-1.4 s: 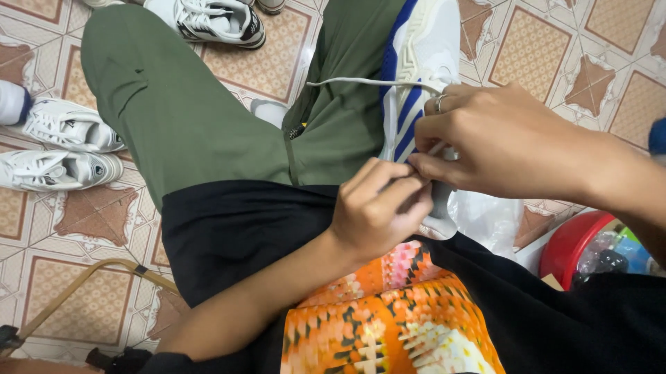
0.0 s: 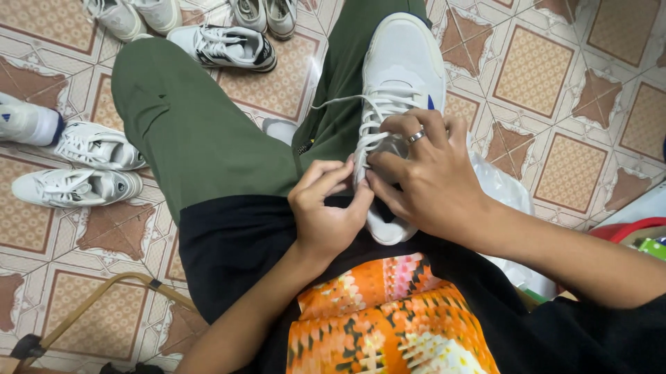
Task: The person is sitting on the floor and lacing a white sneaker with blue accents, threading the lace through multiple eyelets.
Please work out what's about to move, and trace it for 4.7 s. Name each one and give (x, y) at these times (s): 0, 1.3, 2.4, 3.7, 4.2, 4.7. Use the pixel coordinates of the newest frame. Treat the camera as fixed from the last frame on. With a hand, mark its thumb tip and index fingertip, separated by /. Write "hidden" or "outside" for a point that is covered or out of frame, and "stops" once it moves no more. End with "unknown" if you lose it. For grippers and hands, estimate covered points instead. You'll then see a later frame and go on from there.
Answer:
white sneaker with blue stripes: (401, 116) (408, 122) (421, 101) (370, 103) (407, 85) (405, 93)
white shoelace: (370, 130) (391, 160) (406, 136) (361, 127) (411, 105) (402, 122)
left hand: (366, 182)/(356, 163) (371, 176)/(363, 157) (401, 149)/(406, 122) (353, 141)/(333, 124) (410, 113)/(400, 92) (383, 159)/(383, 145)
right hand: (371, 174)/(378, 156) (512, 262)/(515, 268) (472, 198)/(465, 176) (407, 162)/(424, 147) (445, 166)/(449, 168) (456, 158)/(462, 167)

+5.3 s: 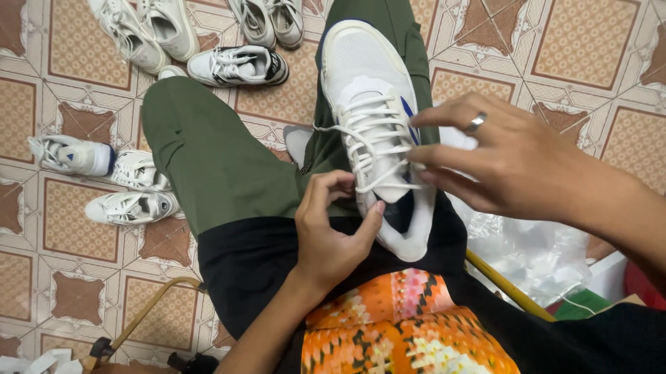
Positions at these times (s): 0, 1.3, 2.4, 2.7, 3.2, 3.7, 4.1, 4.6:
white sneaker with blue stripes: (375, 135) (377, 146) (389, 117) (389, 117) (389, 117) (384, 120) stops
white shoelace: (375, 154) (419, 152) (386, 156) (382, 150) (370, 133) (375, 126) (380, 119) (380, 123)
left hand: (377, 206)/(355, 178) (408, 171)/(410, 173) (370, 218)/(366, 222) (336, 188)/(341, 194) (291, 177)/(296, 180) (385, 177)/(386, 164) (405, 173)/(402, 154) (408, 174)/(405, 165)
right hand: (431, 171)/(415, 155) outside (505, 97)/(499, 88) (520, 78)/(521, 82) (449, 133)/(453, 116) (425, 155)/(435, 151) (423, 162)/(420, 162) (419, 177)/(423, 155)

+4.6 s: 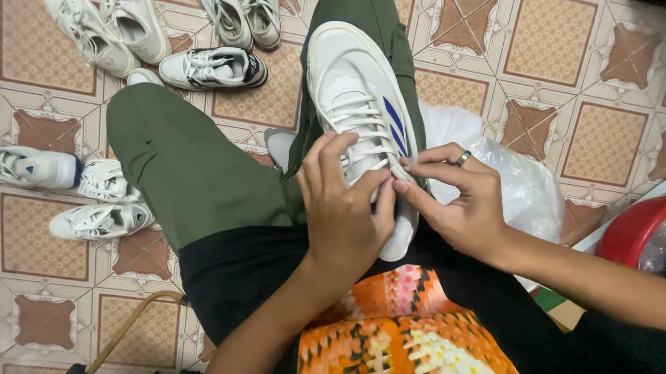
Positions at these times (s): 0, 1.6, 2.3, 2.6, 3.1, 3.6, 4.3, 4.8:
white sneaker with blue stripes: (364, 133) (360, 153) (364, 161) (363, 181) (370, 201) (370, 201) (370, 201) (366, 181)
white shoelace: (362, 135) (351, 191) (364, 178) (377, 187) (451, 179) (389, 173) (383, 171) (356, 177)
left hand: (391, 184)/(388, 176) outside (366, 211)/(362, 205) (388, 265)/(391, 257) (426, 134)/(435, 144) (423, 138)/(434, 155) (386, 185)/(394, 195) (360, 191)/(376, 193)
right hand: (402, 187)/(405, 166) (385, 217)/(354, 195) (464, 162)/(455, 187) (531, 119)/(520, 137) (457, 240)/(449, 235) (420, 130)/(409, 119) (439, 124)/(433, 135) (378, 210)/(379, 218)

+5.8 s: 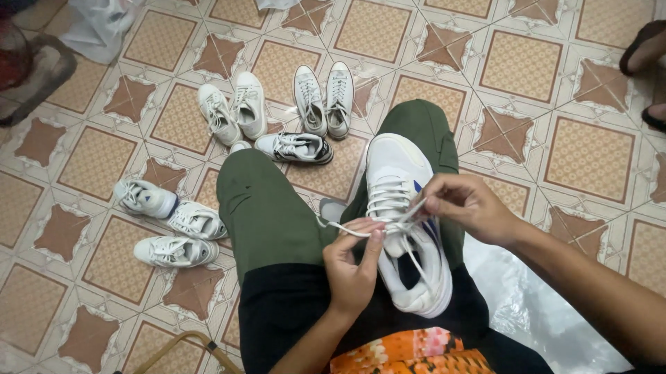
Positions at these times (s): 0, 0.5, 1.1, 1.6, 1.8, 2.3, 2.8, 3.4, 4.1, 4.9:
white sneaker with blue stripes: (404, 218) (404, 218) (404, 218) (404, 218) (404, 218) (404, 218) (404, 218) (404, 218) (407, 213) (397, 199)
white shoelace: (393, 218) (398, 218) (399, 219) (402, 218) (401, 211) (379, 205) (374, 203) (378, 206) (412, 229) (398, 215)
left hand: (381, 235)/(386, 226) (360, 237)/(368, 235) (348, 239)/(360, 228) (342, 238)/(359, 218) (369, 212)/(378, 201) (368, 223)/(354, 190) (380, 243)/(369, 212) (381, 237)/(373, 220) (390, 251)/(396, 238) (371, 195)/(371, 182)
right hand: (426, 205)/(420, 209) (481, 203)/(481, 204) (483, 205)/(462, 201) (494, 201)/(465, 192) (440, 193)/(430, 178) (400, 210)/(403, 173) (385, 211)/(394, 177) (393, 219)/(401, 187) (456, 270)/(487, 249) (414, 194)/(408, 181)

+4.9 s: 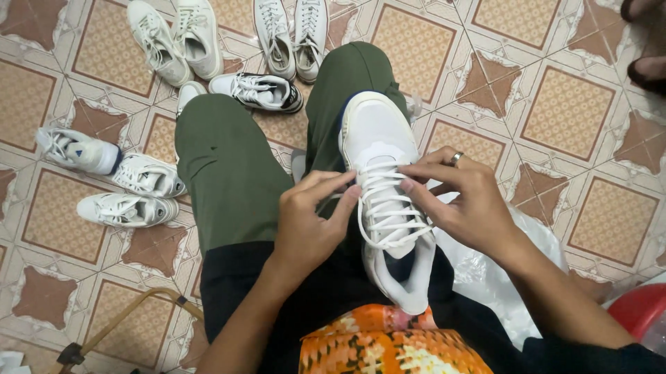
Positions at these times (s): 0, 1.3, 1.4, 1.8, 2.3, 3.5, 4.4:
white sneaker with blue stripes: (387, 195) (387, 195) (387, 195) (390, 190) (391, 189) (392, 182) (380, 180)
left hand: (359, 189)/(359, 173) (363, 180)/(360, 183) (364, 178)/(356, 182) (373, 193)/(372, 189) (370, 191)/(363, 197) (381, 213)/(377, 200) (364, 224)/(365, 226)
right hand: (407, 183)/(401, 168) (410, 173)/(413, 173) (411, 175)/(421, 174) (411, 188)/(405, 178) (411, 184)/(414, 182) (411, 208)/(412, 186) (430, 206)/(435, 210)

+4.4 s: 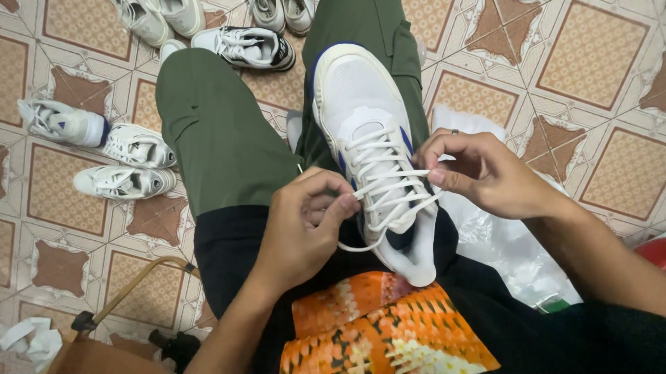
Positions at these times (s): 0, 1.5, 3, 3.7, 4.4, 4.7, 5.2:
white shoelace: (387, 185) (385, 182) (374, 187) (368, 190) (367, 205) (360, 203) (354, 193)
left hand: (353, 203)/(353, 206) (355, 214)/(355, 212) (349, 228)/(350, 227) (345, 241)/(344, 228) (282, 291)/(285, 293) (267, 282)/(270, 283) (319, 247)/(306, 224)
right hand: (426, 179)/(433, 183) (425, 184)/(430, 187) (426, 191)/(426, 195) (431, 185)/(423, 188) (501, 194)/(519, 214) (515, 196)/(538, 215) (426, 208)/(421, 170)

